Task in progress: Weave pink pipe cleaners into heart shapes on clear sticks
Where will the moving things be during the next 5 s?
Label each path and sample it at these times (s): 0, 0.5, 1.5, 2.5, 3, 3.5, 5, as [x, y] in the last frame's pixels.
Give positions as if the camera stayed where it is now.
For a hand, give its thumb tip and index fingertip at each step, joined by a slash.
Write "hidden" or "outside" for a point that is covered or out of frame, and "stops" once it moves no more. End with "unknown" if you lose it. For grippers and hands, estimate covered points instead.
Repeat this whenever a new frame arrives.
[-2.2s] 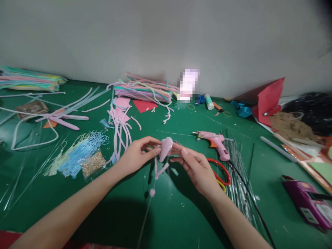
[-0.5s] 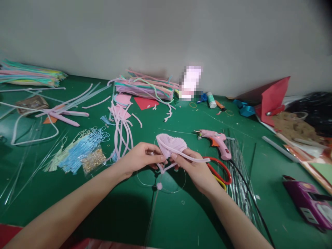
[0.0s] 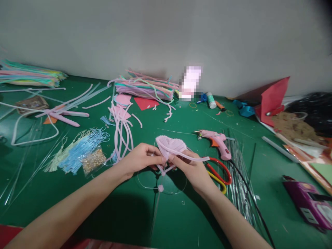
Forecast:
pink pipe cleaner heart on clear stick: [169, 149] [164, 145] [157, 144] [156, 149] [158, 154] [161, 160] [155, 167]
scissors with red and yellow handles: [210, 169] [210, 169] [226, 175] [207, 182] [202, 181] [200, 175] [198, 178]
left hand: [169, 159]/[166, 162] [167, 155]/[164, 156] [161, 152]/[159, 150] [160, 158]/[153, 141] [164, 164]/[153, 147] [165, 170]/[156, 153] [165, 166]/[164, 155]
right hand: [169, 156]/[167, 157] [167, 160]/[162, 156] [212, 177]/[215, 164] [204, 183]/[214, 166] [198, 184]/[208, 165] [198, 177]/[204, 159] [202, 177]/[200, 164]

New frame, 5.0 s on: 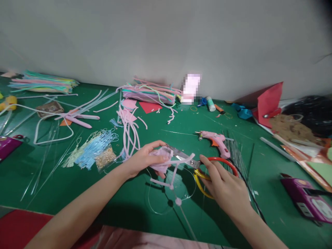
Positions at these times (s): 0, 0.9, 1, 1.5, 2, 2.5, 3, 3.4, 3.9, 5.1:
scissors with red and yellow handles: [198, 167] [195, 163] [200, 158] [194, 175] stops
left hand: [171, 159]/[169, 151] [169, 159]/[168, 152] [169, 160]/[169, 153] [172, 164]/[170, 163] [172, 164]/[171, 164] [173, 165]/[172, 165] [172, 159]/[168, 162] stops
right hand: [203, 170]/[201, 158] [197, 162]/[202, 162] [196, 158]/[203, 156] [184, 155]/[185, 161] [172, 156]/[175, 161] [175, 158]/[176, 161] [174, 158]/[174, 163] [169, 167]/[175, 167] [170, 165]/[174, 166] [168, 165]/[172, 164]

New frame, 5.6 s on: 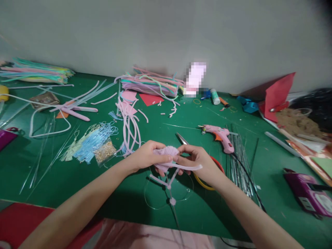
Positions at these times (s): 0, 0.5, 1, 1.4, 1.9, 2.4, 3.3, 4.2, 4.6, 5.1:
pink pipe cleaner heart on clear stick: [167, 158] [167, 159] [170, 145] [173, 147] [177, 152] [181, 153] [180, 155] [179, 165] stops
scissors with red and yellow handles: [199, 172] [199, 172] [199, 172] [199, 172] [199, 172] [199, 172] [201, 163] [215, 155] [215, 163] [227, 163]
left hand: [176, 159]/[173, 159] [177, 161]/[174, 161] [167, 140]/[167, 144] [171, 149]/[171, 148] [174, 155]/[174, 153] [177, 149]/[176, 148] [173, 151]/[171, 151] [175, 158]/[172, 158] [175, 159]/[171, 157] [173, 159]/[173, 155]
right hand: [172, 159]/[175, 160] [172, 160]/[175, 161] [180, 146]/[182, 149] [180, 154]/[180, 139] [182, 138]/[183, 144] [182, 127]/[187, 137] [206, 173]/[199, 157] [209, 158]/[209, 148] [206, 184]/[207, 155] [234, 168]/[223, 155]

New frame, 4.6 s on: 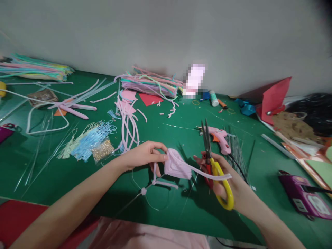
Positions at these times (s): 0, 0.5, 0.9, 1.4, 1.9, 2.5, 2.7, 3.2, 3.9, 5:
scissors with red and yellow handles: [211, 163] [223, 163] [223, 158] [209, 159] [210, 159] [203, 158] [203, 158] [203, 158] [202, 157] [199, 163]
left hand: [172, 158]/[168, 157] [170, 158]/[171, 155] [171, 158]/[170, 154] [172, 160]/[172, 156] [173, 161]/[172, 157] [172, 160]/[172, 156] [172, 161]/[172, 159] [171, 161]/[173, 157] [171, 161]/[171, 156] [170, 164]/[168, 164]
right hand: [202, 184]/[204, 156] [230, 168]/[219, 156] [227, 162]/[218, 146] [214, 160]/[204, 149] [214, 161]/[204, 149] [207, 157]/[201, 150] [209, 157]/[202, 152] [209, 155]/[203, 150] [204, 156]/[202, 148] [193, 164]/[206, 163]

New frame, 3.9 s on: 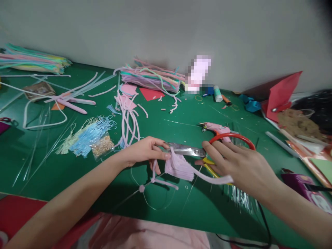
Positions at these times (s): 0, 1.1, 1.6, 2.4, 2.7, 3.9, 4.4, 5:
pink pipe cleaner heart on clear stick: [178, 167] [177, 168] [178, 168] [177, 170] [177, 167] [178, 144] [177, 148] [177, 141]
scissors with red and yellow handles: [206, 154] [203, 161] [192, 154] [213, 156] stops
left hand: [173, 159]/[173, 153] [172, 161]/[170, 161] [174, 161]/[170, 161] [174, 163]/[170, 164] [173, 160]/[170, 161] [174, 149]/[168, 146] [174, 150]/[167, 147] [172, 143]/[168, 142]
right hand: [208, 153]/[205, 145] [196, 161]/[210, 161] [200, 163]/[195, 152] [171, 153]/[174, 157] [172, 148]/[173, 153] [175, 146]/[172, 144] [172, 150]/[173, 146] [185, 130]/[175, 137]

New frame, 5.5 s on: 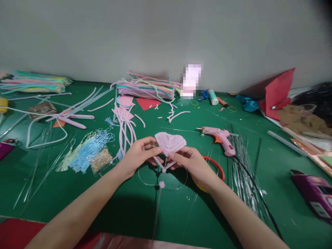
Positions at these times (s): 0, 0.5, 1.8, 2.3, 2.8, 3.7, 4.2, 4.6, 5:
pink pipe cleaner heart on clear stick: [169, 145] [164, 151] [163, 152] [160, 144] [160, 142] [162, 141] stops
cut piece of pink pipe cleaner: [179, 113] [179, 113] [179, 113] [179, 113] [176, 117] [161, 153] [174, 145] [175, 143] [173, 150]
left hand: [165, 150]/[163, 147] [166, 155]/[164, 152] [166, 158]/[165, 156] [163, 151]/[162, 151] [159, 152]/[161, 150] [155, 137]/[162, 147] [156, 139]/[163, 147] [157, 141]/[165, 147] [161, 146]/[165, 151]
right hand: [168, 154]/[165, 156] [163, 161]/[160, 160] [165, 156]/[163, 158] [178, 134]/[179, 141] [182, 115]/[179, 117] [168, 160]/[164, 161] [180, 144]/[179, 137] [181, 137]/[180, 130] [179, 140]/[176, 133]

